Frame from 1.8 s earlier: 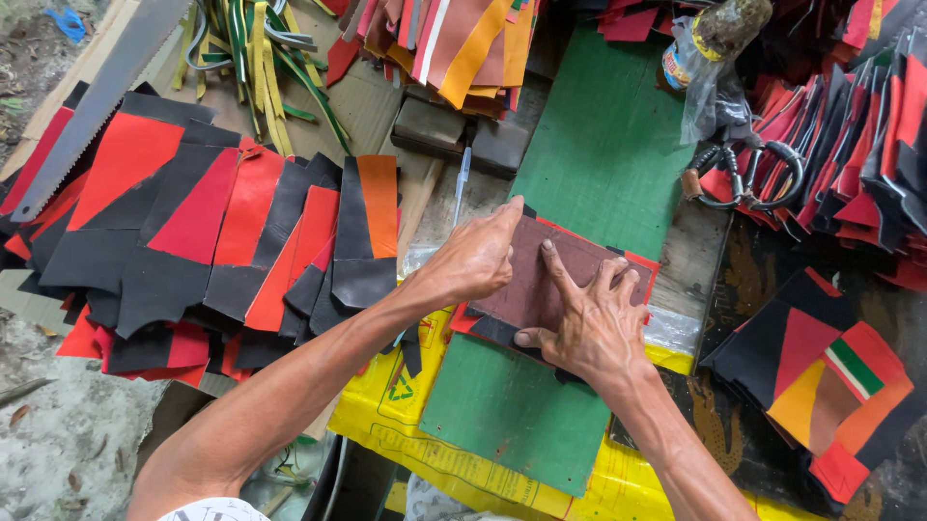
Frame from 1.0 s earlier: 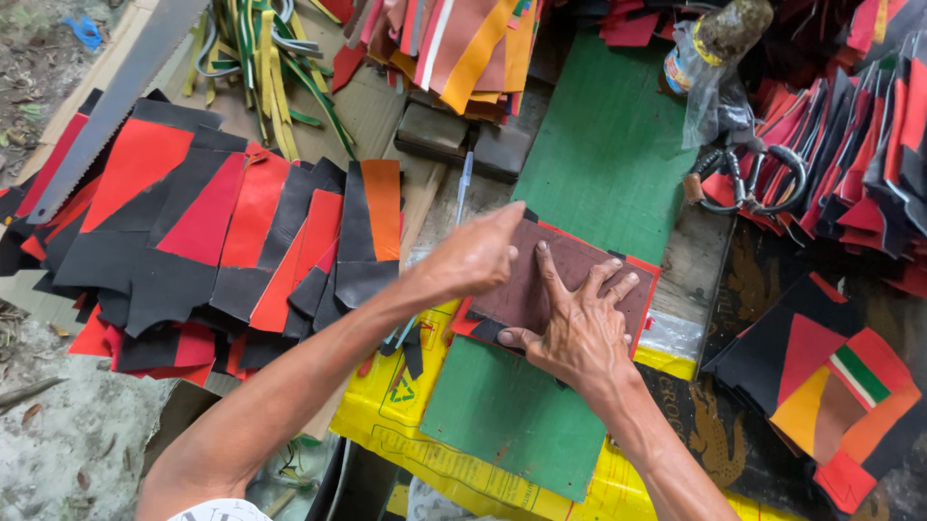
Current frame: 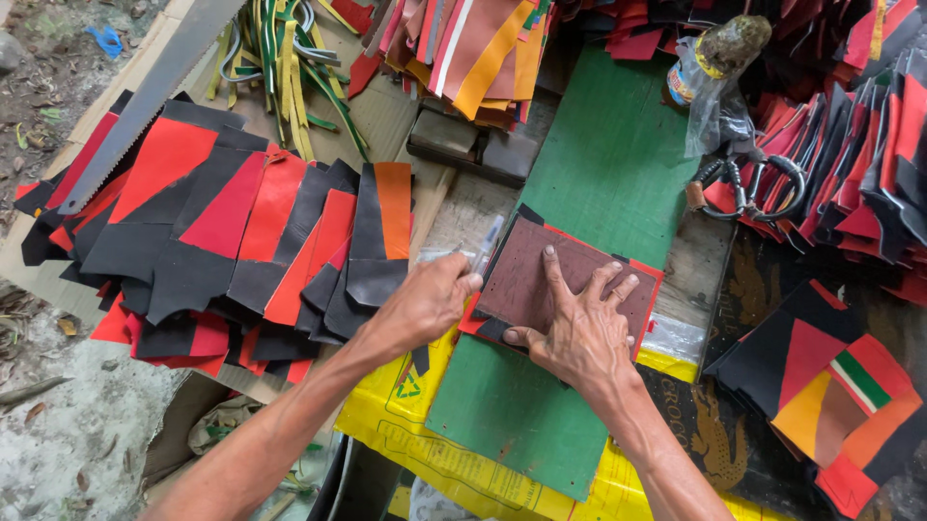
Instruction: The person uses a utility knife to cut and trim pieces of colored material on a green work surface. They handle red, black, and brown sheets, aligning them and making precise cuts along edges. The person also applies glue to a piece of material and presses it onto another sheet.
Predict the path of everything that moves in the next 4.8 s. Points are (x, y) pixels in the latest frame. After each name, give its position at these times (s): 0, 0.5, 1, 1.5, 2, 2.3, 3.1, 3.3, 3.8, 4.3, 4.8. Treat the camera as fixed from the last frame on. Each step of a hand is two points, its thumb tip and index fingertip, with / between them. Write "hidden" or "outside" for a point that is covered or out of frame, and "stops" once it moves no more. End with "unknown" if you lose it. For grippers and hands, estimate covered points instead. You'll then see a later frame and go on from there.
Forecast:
clear white ballpoint pen: (487, 246) (493, 250) (491, 236) (627, 262) (523, 256) (657, 338) (557, 296) (558, 300) (556, 298) (617, 203) (646, 364)
left hand: (474, 273)/(463, 276) (488, 278)/(467, 287) (482, 265)/(464, 270) (631, 288)/(649, 284) (562, 275)/(578, 260) (636, 346)/(646, 343) (540, 333)/(532, 293) (539, 334)/(531, 295) (535, 332)/(528, 299) (601, 265)/(602, 269) (600, 372)/(608, 373)
right hand: (504, 340)/(549, 248) (505, 338)/(550, 249) (505, 336)/(550, 247) (504, 324)/(542, 278) (533, 345)/(539, 270) (514, 314)/(527, 280) (597, 371)/(574, 335) (613, 383)/(584, 342) (565, 344)/(574, 316) (522, 351)/(527, 301) (517, 349)/(526, 301)

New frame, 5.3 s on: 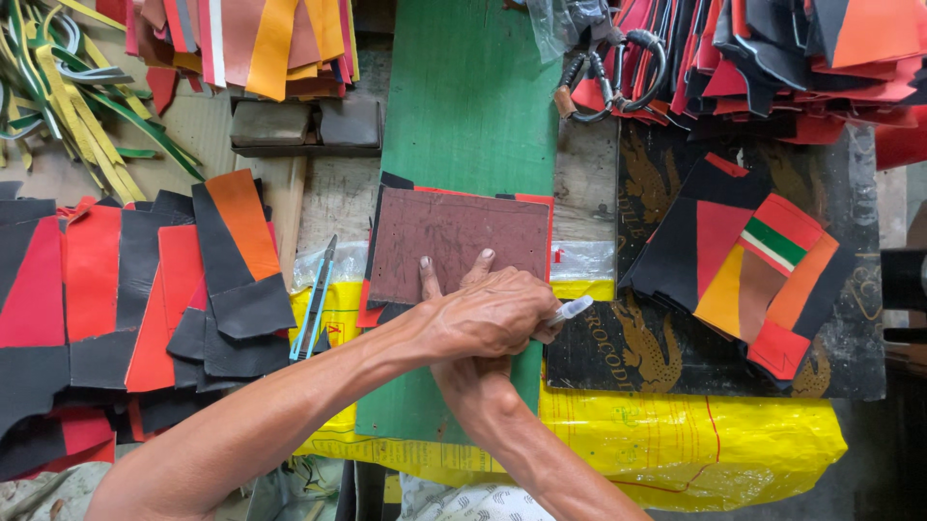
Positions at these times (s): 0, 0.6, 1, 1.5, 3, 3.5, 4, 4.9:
clear white ballpoint pen: (566, 313) (567, 329) (559, 328) (569, 308) (562, 255) (578, 249) (570, 167) (501, 167)
left hand: (528, 332)/(530, 336) (535, 327)/(545, 317) (538, 325)/(543, 303) (525, 329)/(536, 326) (540, 298)/(541, 281) (548, 274)/(550, 268) (550, 193)/(559, 184) (517, 191)/(515, 180)
right hand: (445, 324)/(426, 269) (443, 325)/(428, 271) (451, 326)/(432, 275) (448, 320)/(433, 268) (448, 314)/(449, 270) (458, 306)/(438, 253) (459, 310)/(460, 239) (460, 316)/(454, 236)

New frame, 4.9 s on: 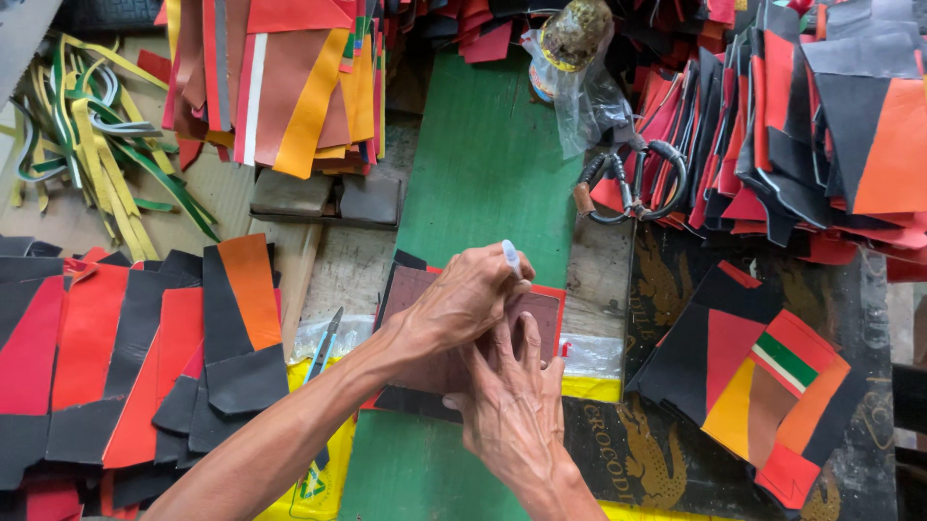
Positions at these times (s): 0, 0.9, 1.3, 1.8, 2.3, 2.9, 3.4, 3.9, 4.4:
clear white ballpoint pen: (513, 262) (414, 224) (345, 262) (369, 259) (365, 256) (391, 257) (413, 271) (416, 276) (405, 261)
left hand: (526, 287)/(525, 276) (442, 248)/(448, 237) (380, 268)/(381, 262) (384, 274)/(388, 260) (384, 267)/(389, 255) (389, 277)/(399, 260) (418, 275)/(417, 267) (427, 276)/(427, 270) (403, 277)/(416, 260)
right hand: (458, 405)/(459, 323) (459, 407)/(455, 312) (452, 405)/(439, 310) (449, 405)/(435, 309) (425, 400)/(435, 305) (418, 400)/(423, 290) (417, 399)/(423, 289) (417, 396)/(435, 285) (419, 394)/(445, 285)

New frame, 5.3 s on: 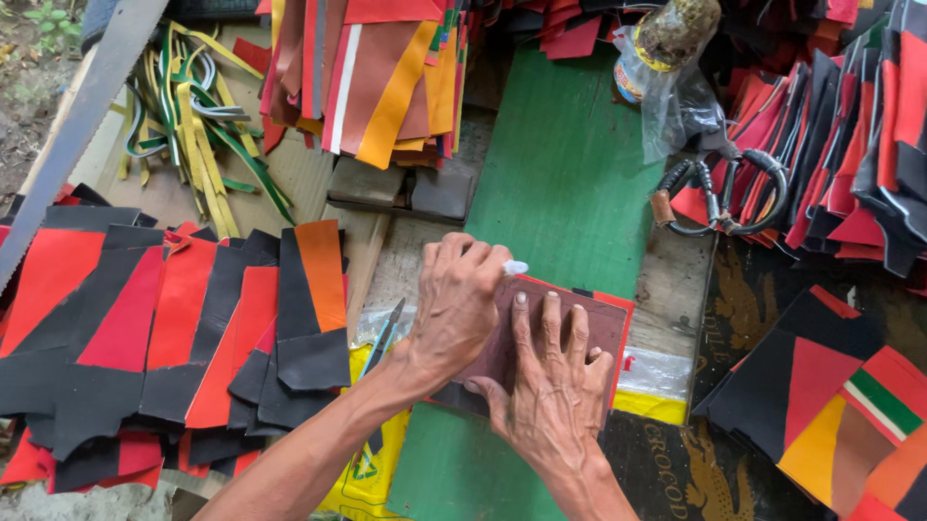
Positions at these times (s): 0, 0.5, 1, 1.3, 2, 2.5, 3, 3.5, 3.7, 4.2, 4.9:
clear white ballpoint pen: (511, 269) (579, 273) (577, 277) (569, 270) (584, 279) (574, 278) (418, 267) (442, 270) (447, 273) (414, 375) (460, 238)
left hand: (504, 273)/(506, 264) (572, 290)/(573, 280) (573, 293)/(574, 283) (574, 290)/(575, 281) (595, 296)/(594, 288) (550, 284)/(559, 269) (440, 273)/(451, 260) (443, 276)/(454, 256) (447, 279)/(457, 257) (415, 366)/(431, 342) (465, 249)/(464, 241)
right hand: (478, 386)/(525, 296) (497, 389)/(511, 310) (494, 391)/(514, 305) (490, 389)/(512, 304) (499, 385)/(516, 307) (495, 388)/(509, 308) (478, 393)/(478, 286) (474, 386)/(474, 284) (458, 377)/(476, 283) stops

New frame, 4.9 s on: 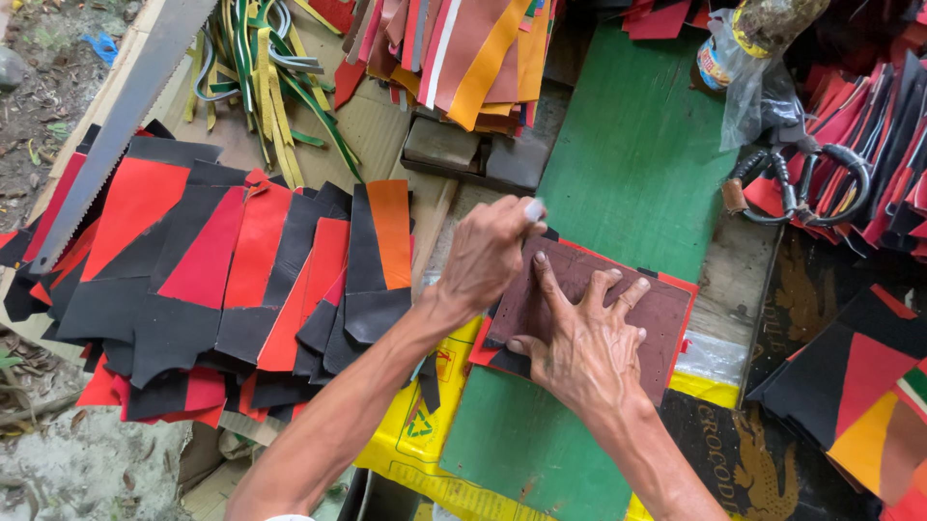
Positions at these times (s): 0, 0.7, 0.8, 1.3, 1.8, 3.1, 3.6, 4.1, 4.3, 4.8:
clear white ballpoint pen: (532, 213) (458, 327) (463, 329) (473, 352) (466, 359) (502, 353) (475, 371) (489, 373) (529, 387) (538, 393)
left hand: (536, 224)/(535, 216) (463, 332)/(484, 315) (468, 333)/(485, 316) (474, 357)/(485, 345) (468, 362)/(483, 347) (493, 357)/(506, 347) (493, 373)/(490, 362) (503, 375)/(500, 367) (524, 383)/(533, 375) (541, 392)/(544, 381)
right hand: (512, 349)/(539, 258) (509, 350)/(538, 256) (509, 351)/(539, 257) (508, 350)/(541, 256) (507, 363)/(541, 258) (506, 368)/(546, 261) (509, 368)/(544, 265) (529, 373)/(547, 266) (536, 368)/(547, 266) (561, 370)/(565, 286)

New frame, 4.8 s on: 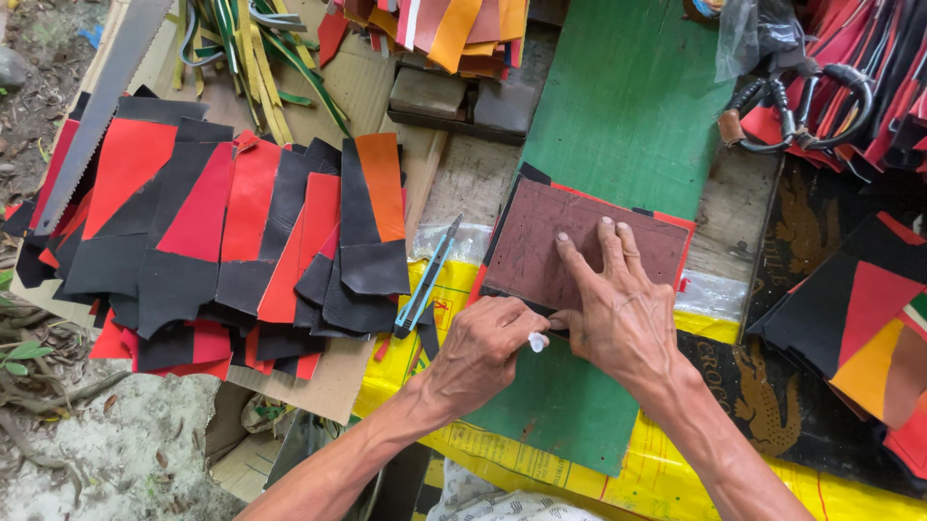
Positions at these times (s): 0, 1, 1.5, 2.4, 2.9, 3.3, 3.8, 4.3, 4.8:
clear white ballpoint pen: (536, 340) (513, 309) (544, 353) (580, 344) (568, 342) (565, 353) (686, 412) (680, 397) (647, 430)
left hand: (539, 339)/(542, 327) (527, 327)/(536, 316) (537, 352)/(556, 340) (568, 352)/(585, 341) (577, 353)/(581, 338) (577, 372)/(590, 362) (619, 419)/(615, 412) (600, 414)/(609, 403) (600, 420)/(608, 416)
right hand: (561, 320)/(562, 233) (575, 336)/(563, 252) (578, 331)/(572, 250) (603, 337)/(579, 272) (623, 345)/(579, 286) (627, 347)/(579, 285) (623, 346)/(583, 285) (625, 342)/(585, 313) (624, 342)/(576, 330)

